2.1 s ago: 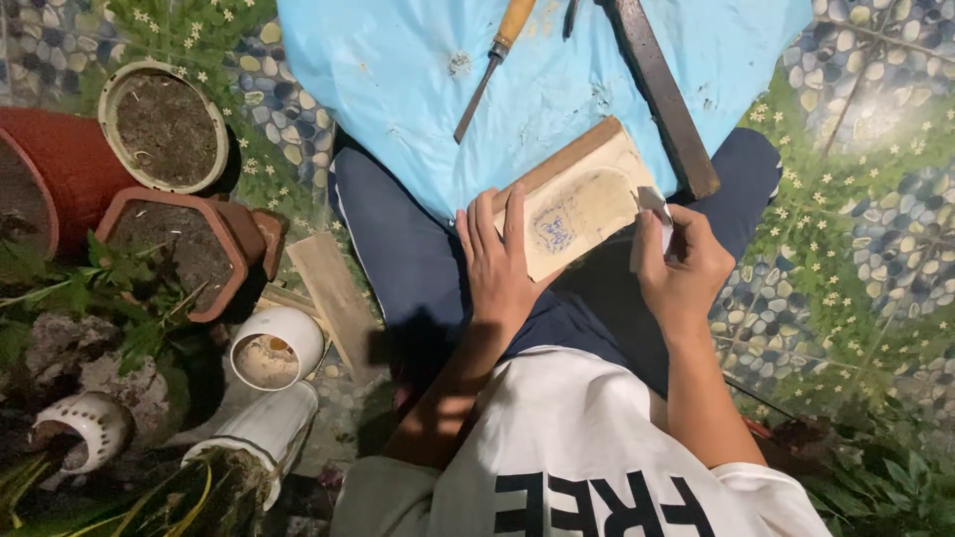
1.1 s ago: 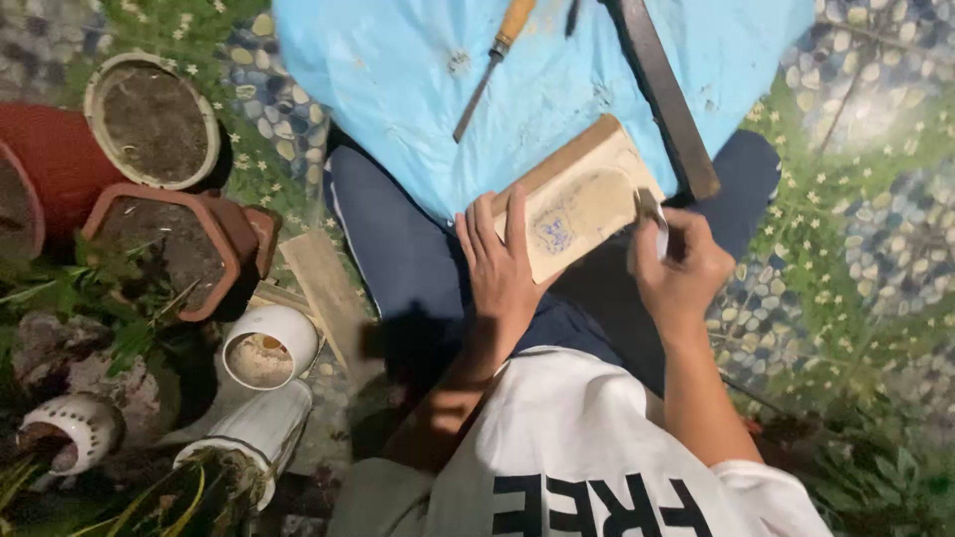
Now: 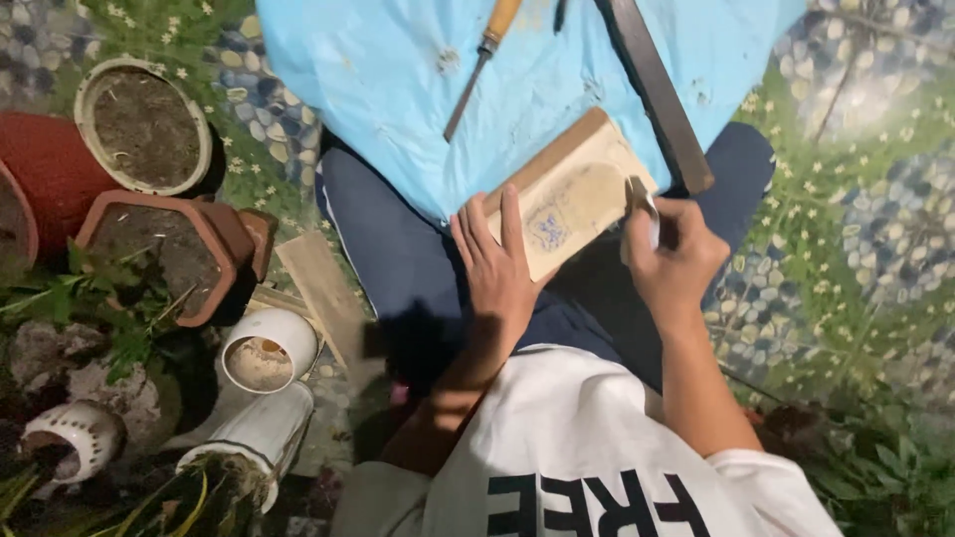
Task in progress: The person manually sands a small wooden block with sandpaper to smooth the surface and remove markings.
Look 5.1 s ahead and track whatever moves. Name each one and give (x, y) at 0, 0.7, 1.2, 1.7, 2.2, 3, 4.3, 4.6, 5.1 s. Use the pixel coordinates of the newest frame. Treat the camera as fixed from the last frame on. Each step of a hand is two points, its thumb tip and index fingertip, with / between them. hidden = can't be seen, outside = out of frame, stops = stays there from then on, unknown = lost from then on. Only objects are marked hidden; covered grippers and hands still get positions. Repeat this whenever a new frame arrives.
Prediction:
folded piece of sandpaper: (645, 210) (651, 212) (647, 212) (649, 223) (660, 242) (646, 211) (641, 213) (635, 219) (633, 210)
right hand: (647, 209)/(651, 212) (653, 208)/(657, 217) (649, 208)/(650, 215) (650, 218)/(655, 222) (661, 242)/(663, 250) (649, 209)/(654, 217) (645, 212)/(649, 220) (641, 221)/(645, 226) (631, 214)/(640, 214)

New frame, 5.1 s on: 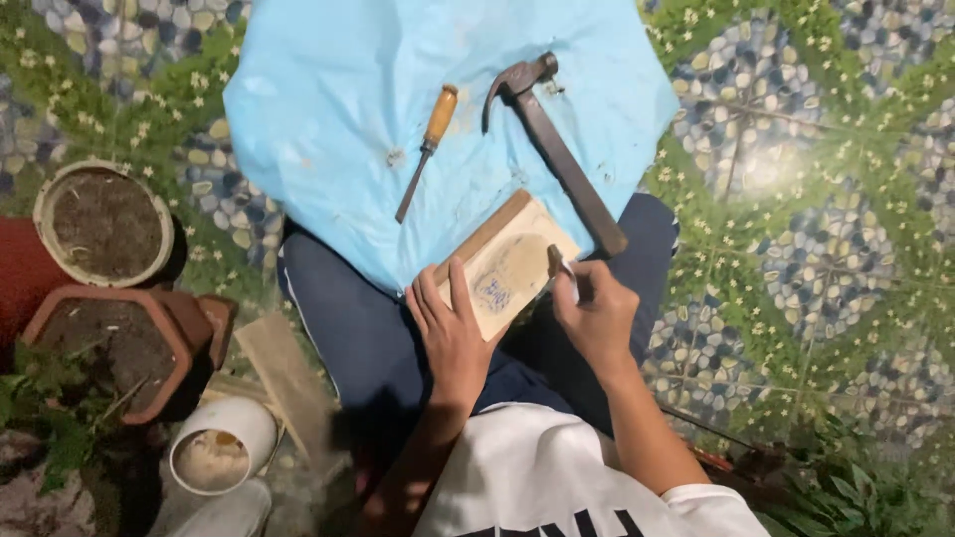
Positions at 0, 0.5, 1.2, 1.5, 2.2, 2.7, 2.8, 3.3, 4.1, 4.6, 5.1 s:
small wooden block: (504, 265) (504, 267) (514, 253) stops
folded piece of sandpaper: (564, 272) (568, 285) (584, 297) (569, 271) (563, 275) (596, 297) (600, 293) (591, 288) (570, 272) (567, 272) (574, 297)
left hand: (506, 322)/(455, 261) (503, 323)/(453, 262) (536, 291)/(479, 224) (531, 290)/(482, 224) (538, 283)/(482, 223) (534, 294)/(484, 231) (535, 285)/(483, 226) (529, 285)/(483, 227) stops
right hand: (563, 275)/(570, 275) (567, 290)/(569, 291) (582, 300)/(580, 303) (570, 275)/(570, 276) (565, 280)/(567, 280) (592, 303)/(598, 301) (597, 296)/(602, 294) (588, 289)/(595, 295) (569, 274)/(574, 279) (570, 276)/(573, 278) (575, 304)/(576, 303)

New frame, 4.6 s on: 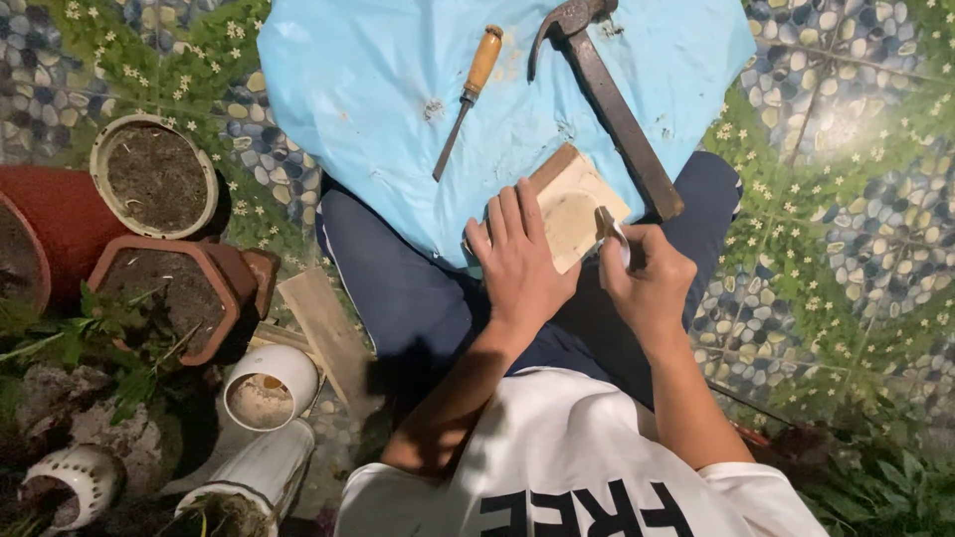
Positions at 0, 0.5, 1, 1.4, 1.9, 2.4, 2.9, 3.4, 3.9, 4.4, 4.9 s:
folded piece of sandpaper: (613, 234) (619, 262) (606, 246) (606, 246) (613, 249) (627, 250) (626, 252) (620, 251) (618, 246) (615, 250) (608, 251)
right hand: (616, 239)/(620, 241) (619, 269)/(621, 268) (608, 253)/(611, 253) (612, 252)/(613, 253) (609, 250)/(615, 253) (620, 251)/(620, 250) (614, 249)/(615, 250) (601, 243)/(614, 244) (611, 246)/(612, 251) (607, 243)/(615, 252) (602, 247)/(611, 258)

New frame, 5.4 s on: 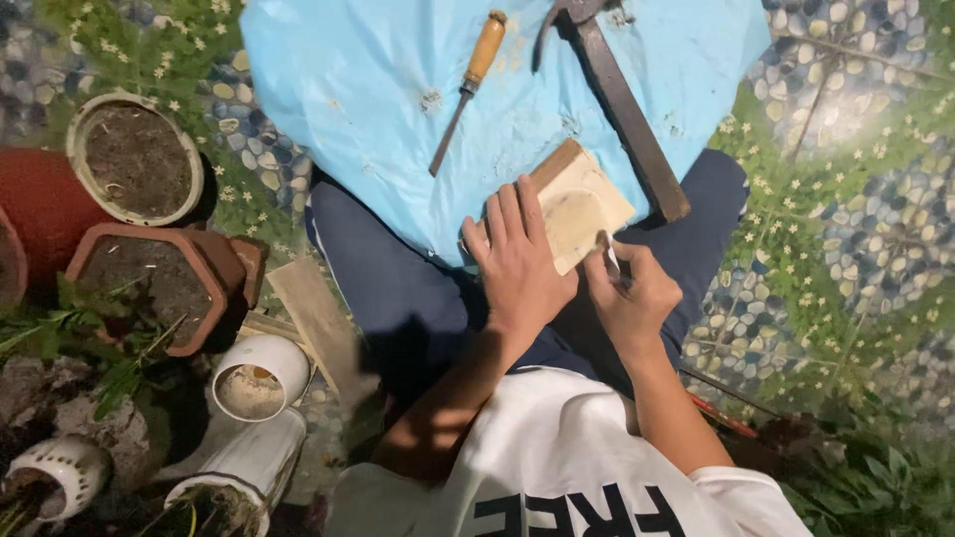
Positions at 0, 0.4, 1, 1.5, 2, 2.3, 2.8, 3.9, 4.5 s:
folded piece of sandpaper: (609, 254) (607, 250) (628, 266) (631, 249) (629, 241) (625, 235) (624, 259) (589, 299) (580, 278)
left hand: (551, 258)/(523, 178) (557, 254)/(524, 175) (569, 254)/(525, 181) (554, 276)/(507, 203) (548, 275)/(505, 200) (550, 276)/(505, 200) (545, 279)/(510, 193) (547, 272)/(510, 193) (539, 265)/(508, 191)
right hand: (601, 248)/(611, 255) (597, 247)/(609, 252) (622, 258)/(628, 269) (626, 240)/(633, 251) (626, 231)/(632, 242) (620, 227)/(625, 236) (615, 251)/(623, 261) (583, 298)/(590, 301) (576, 272)/(583, 277)

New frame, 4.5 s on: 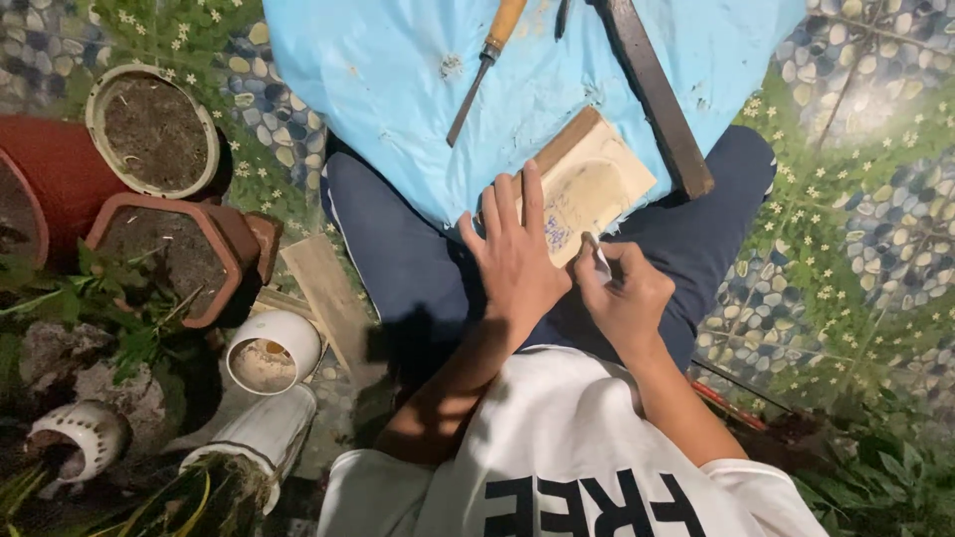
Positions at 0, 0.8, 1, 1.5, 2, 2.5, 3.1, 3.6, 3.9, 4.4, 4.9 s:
folded piece of sandpaper: (595, 255) (601, 256) (599, 246) (615, 248) (601, 237) (630, 235) (619, 219) (636, 221) (620, 216) (619, 218) (639, 243)
left hand: (555, 241)/(527, 161) (529, 239)/(514, 165) (547, 247)/(516, 165) (562, 261)/(512, 180) (561, 254)/(509, 180) (558, 267)/(513, 183) (554, 272)/(515, 178) (554, 269)/(517, 178) (554, 270)/(518, 177) (553, 280)/(522, 177) (554, 281)/(521, 175)
right hand: (591, 249)/(598, 254) (592, 251)/(603, 258) (591, 241)/(600, 249) (610, 244)/(610, 244) (602, 237)/(602, 238) (626, 234)/(623, 240) (617, 212)/(616, 218) (635, 219)/(630, 226) (617, 211)/(613, 217) (615, 213)/(612, 216) (632, 245)/(631, 248)

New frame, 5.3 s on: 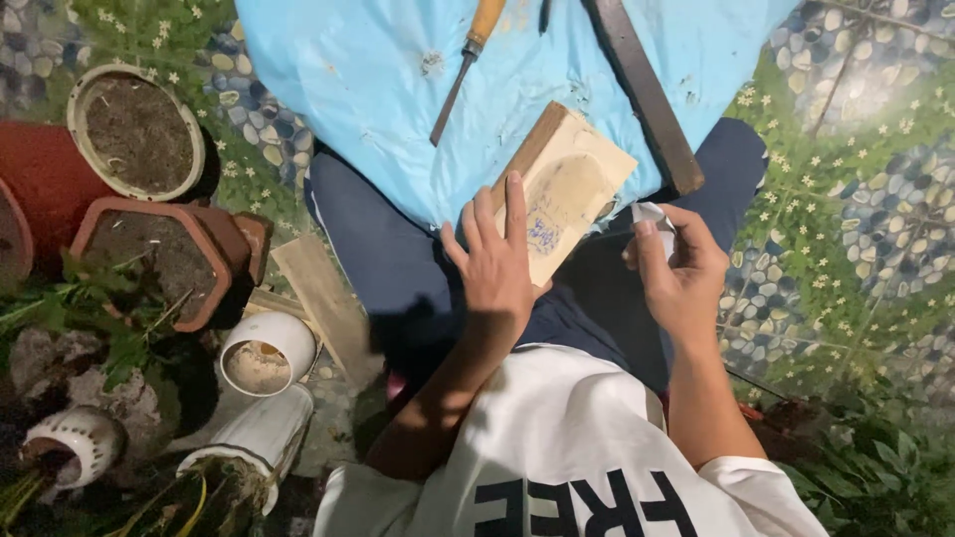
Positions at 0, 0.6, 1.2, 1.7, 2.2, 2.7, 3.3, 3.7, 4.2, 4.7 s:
folded piece of sandpaper: (652, 225) (675, 245) (619, 237) (608, 219) (601, 226) (593, 218) (613, 228) (595, 219) stops
left hand: (539, 281)/(510, 177) (528, 273)/(517, 175) (528, 274)/(517, 171) (527, 270)/(519, 170) (527, 270)/(521, 170) (526, 266)/(520, 169) (518, 252)/(521, 164) (518, 251)/(522, 165) (518, 245)/(520, 165) (524, 258)/(521, 165)
right hand: (646, 224)/(639, 219) (670, 271)/(657, 258) (626, 250)/(620, 246) (616, 230)/(613, 214) (610, 232)/(602, 218) (605, 223)/(594, 208) (618, 234)/(607, 227) (599, 225)/(595, 212) (602, 225)/(591, 214) (604, 227)/(587, 217)

